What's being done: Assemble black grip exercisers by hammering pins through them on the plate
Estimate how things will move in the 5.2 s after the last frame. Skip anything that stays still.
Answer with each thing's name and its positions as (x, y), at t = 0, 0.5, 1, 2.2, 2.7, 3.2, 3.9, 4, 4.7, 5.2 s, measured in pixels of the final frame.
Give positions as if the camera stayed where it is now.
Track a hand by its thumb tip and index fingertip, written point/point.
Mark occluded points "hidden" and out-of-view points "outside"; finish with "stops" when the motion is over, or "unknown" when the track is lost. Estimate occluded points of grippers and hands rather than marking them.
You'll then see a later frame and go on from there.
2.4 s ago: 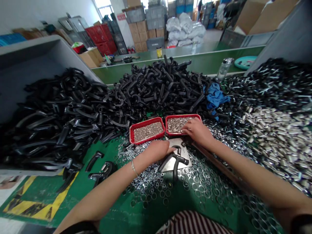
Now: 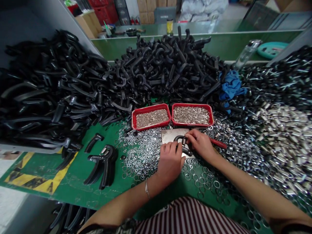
black grip exerciser: (182, 146) (185, 144) (185, 148) (180, 147) (182, 145) (186, 146) (180, 144) (180, 144) (176, 143) (179, 143)
wooden-handled hammer: (227, 160) (227, 160) (227, 160) (212, 155) (264, 157) (257, 149) stops
red-handled screwdriver: (217, 142) (217, 142) (217, 142) (217, 142) (217, 142) (205, 132) (190, 131) (190, 131) (184, 134) (194, 123)
left hand: (186, 156)/(182, 144) (186, 142)/(181, 134) (186, 141)/(182, 135) (179, 154)/(173, 135) (174, 148)/(171, 137) (187, 135)/(191, 131) (177, 147)/(174, 140) (178, 148)/(174, 140) stops
right hand: (187, 135)/(186, 138) (186, 136)/(189, 136) (185, 136)/(187, 136) (197, 154)/(199, 156) (225, 139)/(225, 132) (208, 136)/(207, 129) (188, 129)/(189, 132) (188, 129)/(189, 131) (178, 137)/(182, 135) (190, 123)/(189, 125)

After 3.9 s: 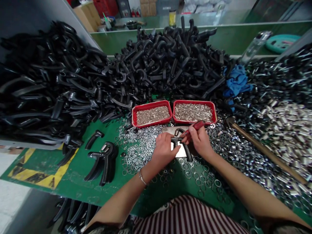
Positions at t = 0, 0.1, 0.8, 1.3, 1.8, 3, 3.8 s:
red-handled screwdriver: (192, 129) (192, 130) (186, 132) (197, 120) (183, 137) hidden hidden
left hand: (178, 146)/(175, 138) (179, 146)/(175, 139) (179, 147)/(174, 139) (179, 148)/(173, 138) (179, 148)/(174, 139) (145, 115)/(145, 115) (156, 120)/(155, 120)
right hand: (190, 128)/(191, 130) (190, 127)/(191, 130) (180, 135)/(184, 133) (192, 121)/(191, 123) (179, 137)/(181, 134) (159, 115)/(160, 117) (163, 107)/(161, 107)

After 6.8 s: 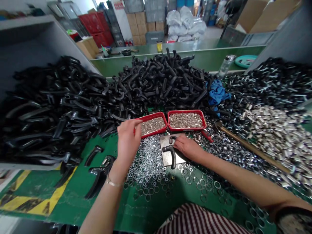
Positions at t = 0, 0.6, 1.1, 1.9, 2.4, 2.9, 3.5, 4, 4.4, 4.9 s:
black grip exerciser: (173, 149) (176, 148) (176, 148) (176, 148) (179, 147) (180, 147) (179, 149) (133, 158) (104, 180) (104, 180)
wooden-handled hammer: (248, 146) (247, 143) (220, 151) (205, 150) (207, 148) (212, 144) (204, 146) (224, 148) (240, 149) (261, 150)
black plastic grip handle: (94, 154) (94, 154) (94, 154) (94, 154) (94, 154) (94, 154) (94, 154) (94, 154) (94, 154) (89, 138)
right hand: (176, 147)/(176, 148) (236, 139)/(238, 139) (218, 149)/(222, 155) (197, 149)/(200, 157) (200, 147)/(200, 155) (205, 144)/(206, 151) (198, 148)/(201, 151) unknown

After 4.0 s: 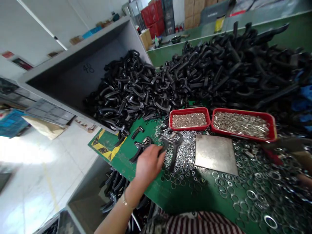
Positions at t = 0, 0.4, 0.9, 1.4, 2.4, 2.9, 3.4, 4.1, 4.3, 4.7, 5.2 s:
black grip exerciser: (173, 146) (147, 154) stops
black plastic grip handle: (137, 132) (137, 132) (139, 118) (178, 148) (220, 146) (218, 146) (205, 148) (208, 149) (208, 147) (212, 154) (212, 141)
small silver metal sleeve: hidden hidden (253, 155) (251, 146) (245, 156) (253, 158) (224, 156) (230, 154) (230, 152) (233, 148) (226, 145)
left hand: (165, 154)/(163, 150) (134, 140)/(133, 138) (142, 121)/(142, 120) (174, 148)/(179, 146) (244, 154)/(241, 152) (238, 151)/(233, 151) (222, 151)/(219, 153) (224, 151)/(223, 153) (225, 150)/(223, 152) (222, 160)/(222, 150) (215, 146)/(215, 137)

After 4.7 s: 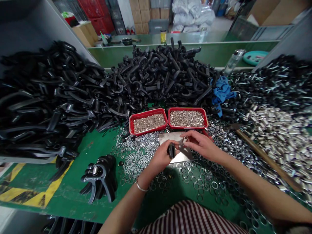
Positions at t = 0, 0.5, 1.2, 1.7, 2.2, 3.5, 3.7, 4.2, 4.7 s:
black plastic grip handle: (171, 150) (170, 138) (173, 158) (171, 144) (172, 141) (167, 145) (168, 144) (174, 148) (170, 147)
small silver metal sleeve: (184, 140) (179, 138) (172, 140) (166, 130) (167, 135) (156, 130) (159, 130) (166, 133) (163, 130)
adjusting screw with black knob: hidden hidden hidden hidden hidden (227, 106) (233, 105) (179, 141) (181, 139)
left hand: (179, 153)/(178, 144) (173, 142)/(172, 133) (175, 142)/(175, 146) (174, 131)/(174, 134) (173, 135)/(175, 135) (164, 128)/(165, 130) (165, 129)/(166, 132) (171, 132)/(173, 136) (169, 131)/(172, 135)
right hand: (185, 143)/(182, 138) (184, 139)/(184, 136) (189, 143)/(188, 144) (198, 140)/(199, 142) (182, 139)/(179, 138) (228, 102)/(229, 105) (230, 101)/(234, 106) (184, 146)/(179, 140) (184, 145)/(181, 138)

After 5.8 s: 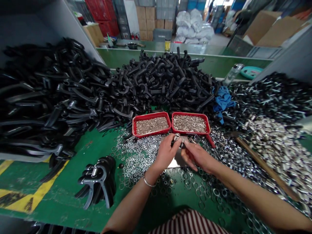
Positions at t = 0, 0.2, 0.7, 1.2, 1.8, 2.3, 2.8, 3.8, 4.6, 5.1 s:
wooden-handled hammer: (260, 162) (260, 162) (260, 162) (260, 162) (260, 162) (262, 160) (248, 160) (212, 160) hidden hidden
black plastic grip handle: (176, 143) (175, 143) (176, 144) (178, 147) (180, 146) (173, 150) (174, 149) (176, 150) (190, 155) (192, 153)
small silver metal sleeve: (176, 136) (173, 134) (173, 137) (175, 140) (182, 142) (182, 144) (182, 143) hidden (198, 153) (203, 147)
adjusting screw with black knob: (182, 145) (180, 145) (181, 146) (181, 150) (180, 152) (179, 155) (179, 155) hidden hidden hidden
left hand: (180, 139)/(178, 143) (178, 137)/(176, 141) (177, 138)/(178, 139) (179, 141)/(179, 143) (186, 142)/(183, 140) (184, 122)/(183, 123) (178, 141)/(177, 142) (182, 159)/(177, 139) (169, 117)/(170, 114) (163, 97)/(163, 93)
right hand: (184, 144)/(182, 155) (180, 148)/(180, 152) (179, 151)/(178, 160) (185, 150)/(181, 159) (208, 153)/(203, 153) (251, 157)/(251, 152) unknown

